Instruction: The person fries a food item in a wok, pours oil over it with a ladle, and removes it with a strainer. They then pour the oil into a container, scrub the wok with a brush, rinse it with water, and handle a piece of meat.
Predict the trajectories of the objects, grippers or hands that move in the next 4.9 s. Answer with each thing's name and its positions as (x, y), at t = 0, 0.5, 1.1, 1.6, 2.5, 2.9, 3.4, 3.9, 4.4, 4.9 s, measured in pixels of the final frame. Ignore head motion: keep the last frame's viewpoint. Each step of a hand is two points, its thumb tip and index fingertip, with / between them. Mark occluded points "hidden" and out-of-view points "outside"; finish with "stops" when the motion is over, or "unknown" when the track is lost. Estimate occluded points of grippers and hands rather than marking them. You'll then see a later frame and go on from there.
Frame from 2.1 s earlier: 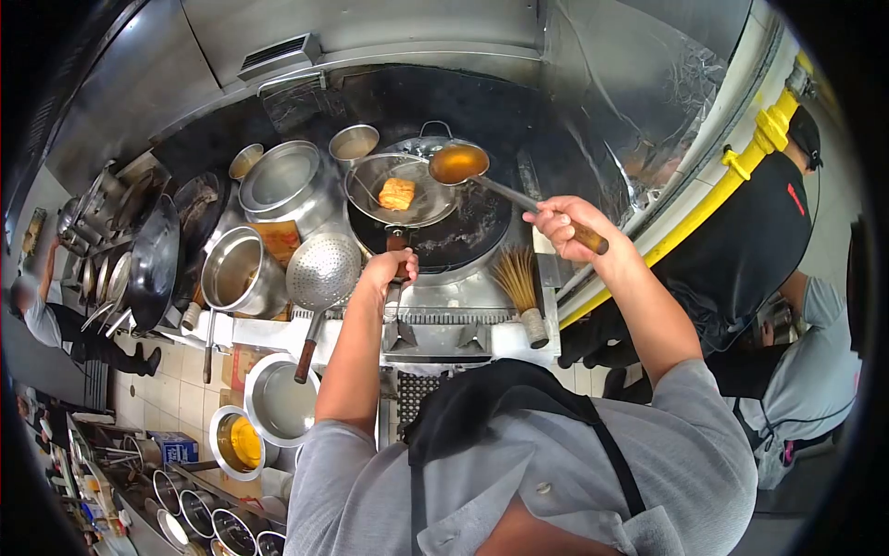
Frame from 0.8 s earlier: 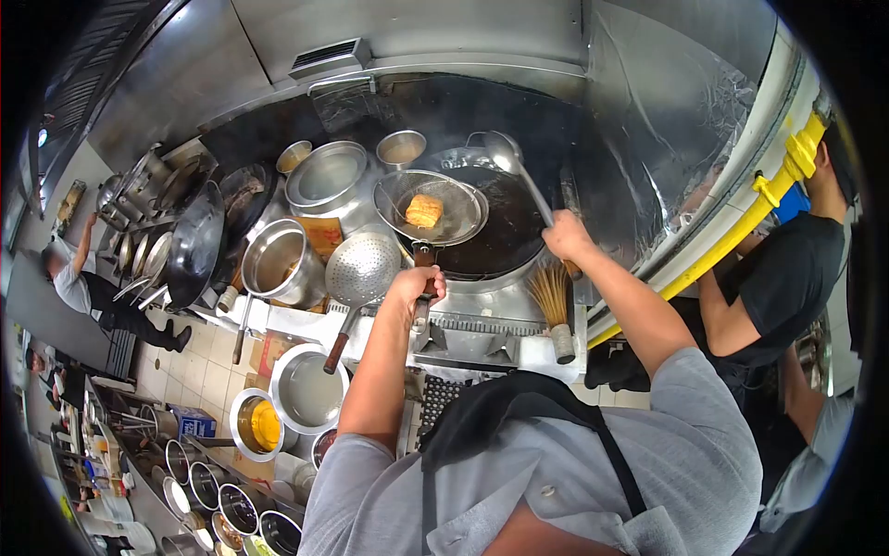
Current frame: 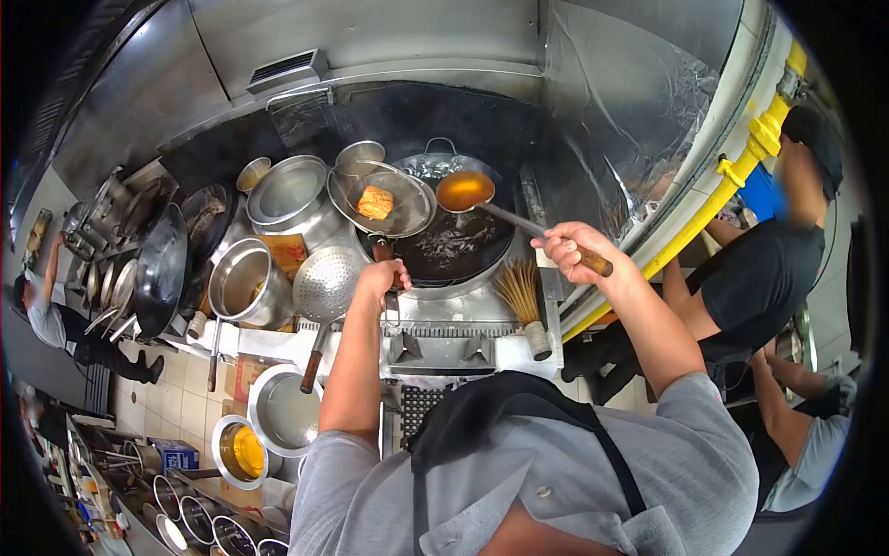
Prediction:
steel ladle with wooden grip: (511, 218) (486, 194) (472, 197) (479, 156) (511, 217) (492, 226) (504, 275) (471, 267) outside hidden
wire mesh strainer with wooden handle: (382, 208) (429, 221) (414, 228) (412, 195) (410, 218) (271, 293) (229, 280) stops
golden fried food piece: (375, 203) (422, 217) (408, 227) (407, 183) (441, 192) (423, 224) (435, 255) (392, 259) hidden hidden
left hand: (401, 258)/(403, 267) (442, 267)/(442, 272) (430, 275)/(429, 279) (427, 267)/(430, 274) (443, 286)/(447, 299) (339, 370)/(345, 370) (250, 331)/(257, 334) (386, 543)/(392, 545) outside outside
right hand: (549, 232)/(539, 240) (515, 209)/(520, 214) (501, 230)/(507, 235) (507, 198)/(513, 203) (560, 231)/(542, 239) (534, 228)/(520, 241) (557, 290)/(546, 300) (550, 290)/(535, 292) outside outside

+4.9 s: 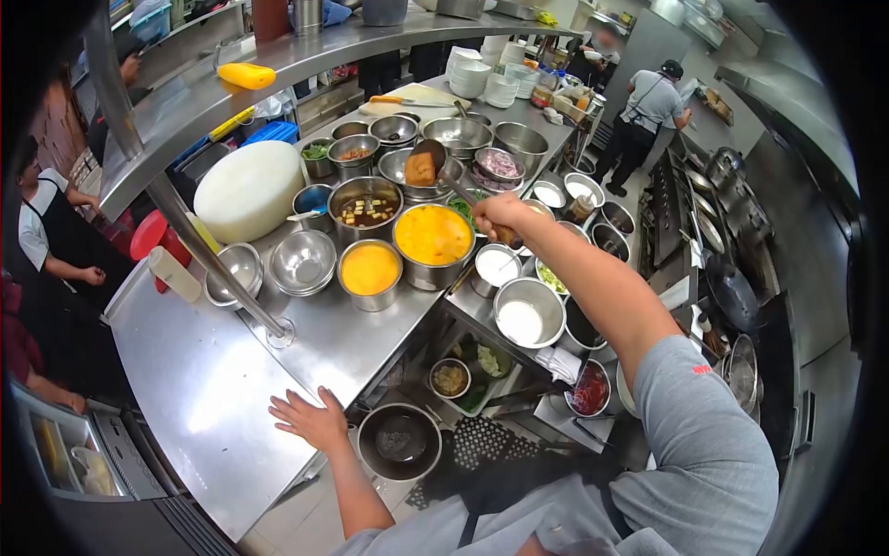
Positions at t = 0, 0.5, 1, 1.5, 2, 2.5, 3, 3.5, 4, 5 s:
steel ladle with wooden grip: (461, 192) (540, 182) (760, 492) outside outside (747, 541) (759, 525) (783, 496) (805, 450) (808, 406)
golden fried food piece: (420, 170) (463, 168) hidden hidden hidden hidden hidden hidden hidden hidden
black two-handled wok: (700, 527) (700, 527) (700, 527) (700, 527) (700, 527) (706, 524) (706, 525) (726, 504) (747, 459) (751, 424)
small white cloth: (677, 469) (677, 469) (677, 469) (682, 471) (700, 479) (695, 515) (680, 526) (711, 509) (735, 467) (746, 432)
left hand: (318, 390)/(286, 393) (319, 388)/(285, 392) (587, 455)/(583, 449) (674, 478)/(682, 463) (708, 476)/(701, 488) (699, 517)/(697, 524) (686, 525)/(683, 530) (717, 505)/(716, 511) (739, 462)/(741, 469) (749, 426)/(753, 432)
right hand: (475, 210)/(481, 217) (575, 223)/(560, 223) (732, 534)/(733, 520) outside outside outside (750, 545)/(748, 548) (778, 517)/(780, 520) (802, 473)/(803, 478) (809, 428)/(811, 434)

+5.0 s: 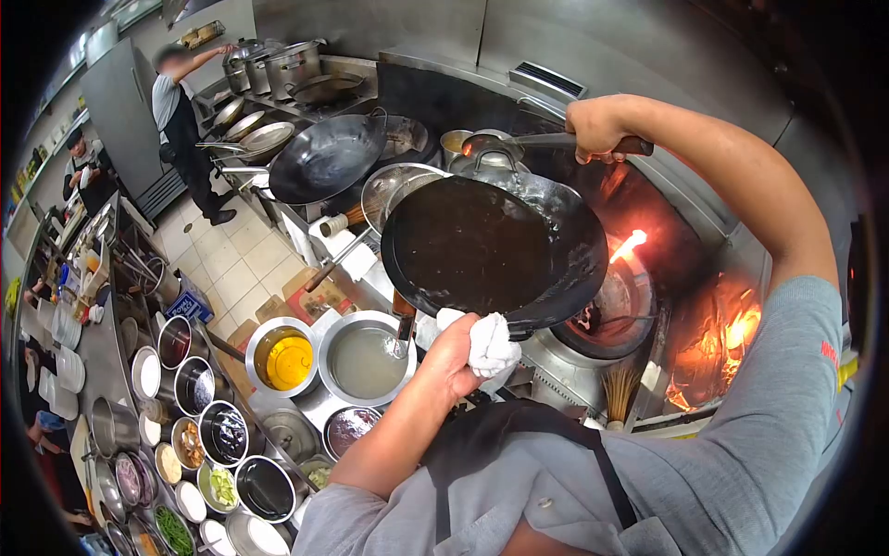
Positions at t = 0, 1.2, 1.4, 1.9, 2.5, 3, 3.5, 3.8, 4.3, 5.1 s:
steel ladle with wooden grip: (539, 140) (542, 141) (541, 141) (541, 141) (541, 142) (542, 142) (538, 139) (532, 137) (520, 131) (488, 92)
black two-handled wok: (493, 247) (499, 255) (499, 254) (502, 253) (509, 253) (513, 250) (515, 246) (518, 242) (525, 231) (521, 186)
small white cloth: (489, 343) (488, 341) (489, 339) (492, 338) (497, 336) (502, 332) (511, 325) (517, 320) (539, 302) (512, 267)
left hand: (484, 319)/(500, 319) (487, 320)/(505, 320) (489, 319)/(506, 319) (492, 316)/(510, 316) (496, 312)/(516, 312) (502, 310)/(522, 310) (509, 302)/(533, 300) (516, 297)/(539, 294) (536, 279)/(558, 275) (506, 241)/(522, 241)
right hand: (585, 155)/(600, 156) (587, 153)/(599, 152) (587, 154)/(598, 151) (592, 154)/(598, 148) (592, 154)/(599, 149) (592, 154)/(595, 148) (588, 151)/(591, 145) (587, 146)/(587, 141) (575, 136)/(580, 129) (529, 81)/(539, 77)

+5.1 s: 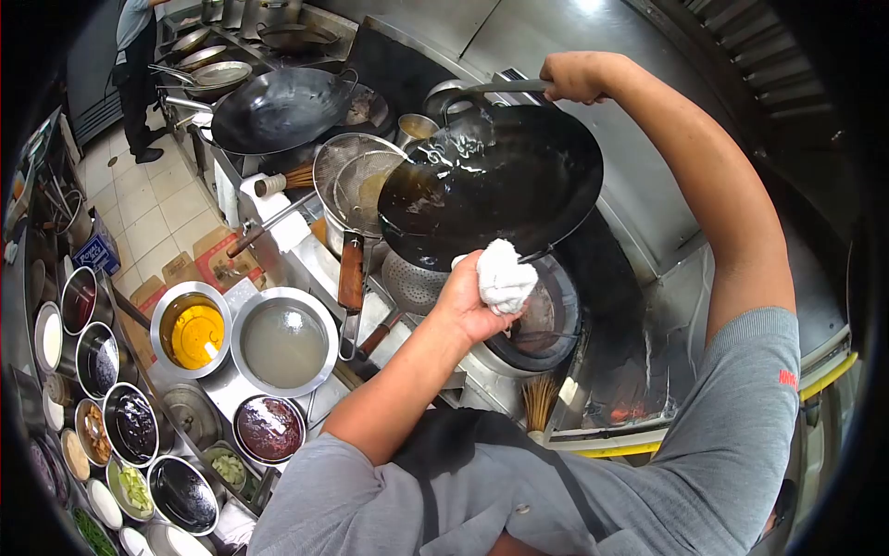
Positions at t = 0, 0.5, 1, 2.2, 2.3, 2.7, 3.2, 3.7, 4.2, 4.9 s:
steel ladle with wooden grip: (506, 88) (601, 54) (620, 262) (526, 250) (547, 275) (559, 310) (575, 347) (597, 359) (599, 372) (587, 374)
black two-handled wok: (490, 188) (531, 162) (524, 297) (530, 308) stops
small white cloth: (504, 277) (458, 274) (496, 348) (420, 386) (422, 402) (469, 409) (451, 443) (457, 468) (519, 367) (497, 350)
left hand: (491, 246)/(510, 250) (464, 256)/(490, 253) (507, 337)/(511, 342) (422, 384)/(426, 389) (423, 395)/(430, 399) (471, 389)/(471, 398) (454, 454)/(449, 442) (460, 471)/(457, 456) (521, 351)/(526, 359) (501, 337)/(490, 339)
right hand: (554, 93)/(563, 92) (671, 92)/(679, 86) (635, 289)/(636, 292) (564, 269)/(553, 271) (585, 296)/(576, 299) (574, 336)/(576, 343) (584, 397)/(586, 384) (601, 414)/(600, 404) (598, 421)/(597, 415) (594, 426)/(596, 416)

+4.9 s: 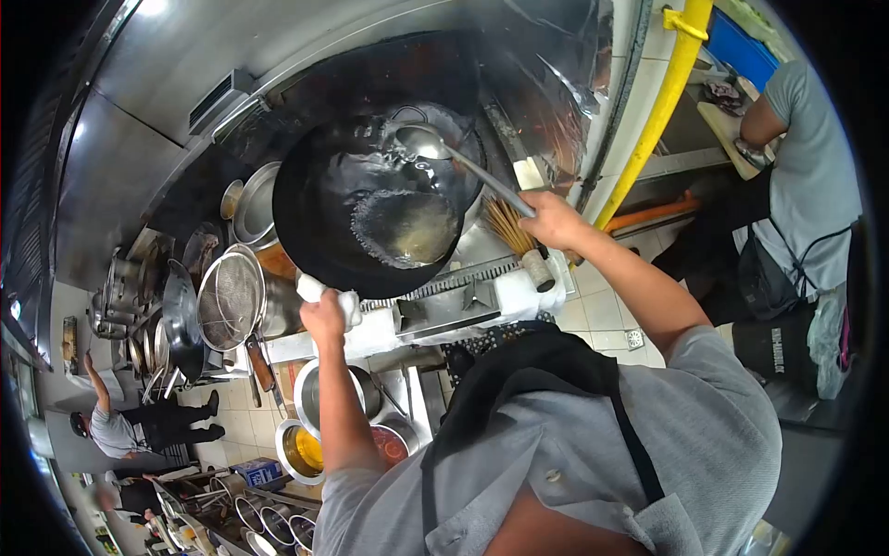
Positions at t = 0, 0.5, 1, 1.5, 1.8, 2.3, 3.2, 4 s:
steel ladle with wooden grip: (478, 171) (510, 196) (414, 149) (337, 276) (328, 297) stops
black two-handled wok: (375, 203) (416, 185) (400, 188) (399, 180) stops
small white cloth: (338, 302) (374, 306) (384, 278) (388, 266) (392, 293) (368, 324) stops
bamboo wok brush: (518, 239) (518, 239) (518, 239) (518, 239) (518, 239) (517, 230) (381, 221) (372, 194)
left hand: (331, 289)/(335, 294) (383, 309)/(350, 293) (372, 266)/(380, 277) (401, 255)/(414, 276) (408, 293)/(406, 304) (373, 313)/(359, 319) (350, 337)/(323, 326) (323, 321)/(304, 306)
right hand: (525, 219)/(521, 203) (556, 273)/(558, 240) (453, 218)/(448, 187) (317, 315)/(327, 311) (321, 345)/(325, 331) (529, 260)/(540, 241) (411, 207)/(399, 192) (415, 164)/(416, 149)

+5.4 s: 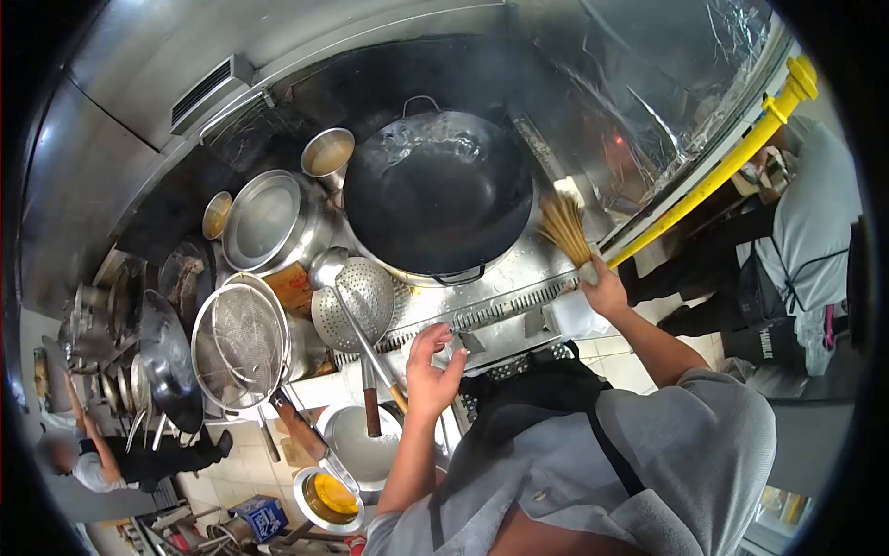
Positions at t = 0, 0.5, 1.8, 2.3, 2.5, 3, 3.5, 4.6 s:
steel ladle with wooden grip: (356, 327) (356, 327) (356, 327) (356, 327) (356, 327) (356, 327) (356, 327) (378, 387)
bamboo wok brush: (571, 238) (581, 237) (435, 224) (576, 164) (574, 246) (566, 261) stops
left hand: (460, 351)/(448, 328) (516, 394)/(498, 379) (560, 413)/(545, 401) (625, 325)/(610, 295) (631, 336)/(626, 317) (550, 467)/(539, 472) (629, 496)/(631, 497) (583, 514)/(586, 513)
right hand: (586, 281)/(598, 248) (595, 285)/(600, 244) (487, 226)/(467, 212) (594, 218)/(591, 203) (599, 288)/(601, 260) (563, 375)/(547, 355) (565, 364)/(563, 354) (478, 492)/(477, 486)

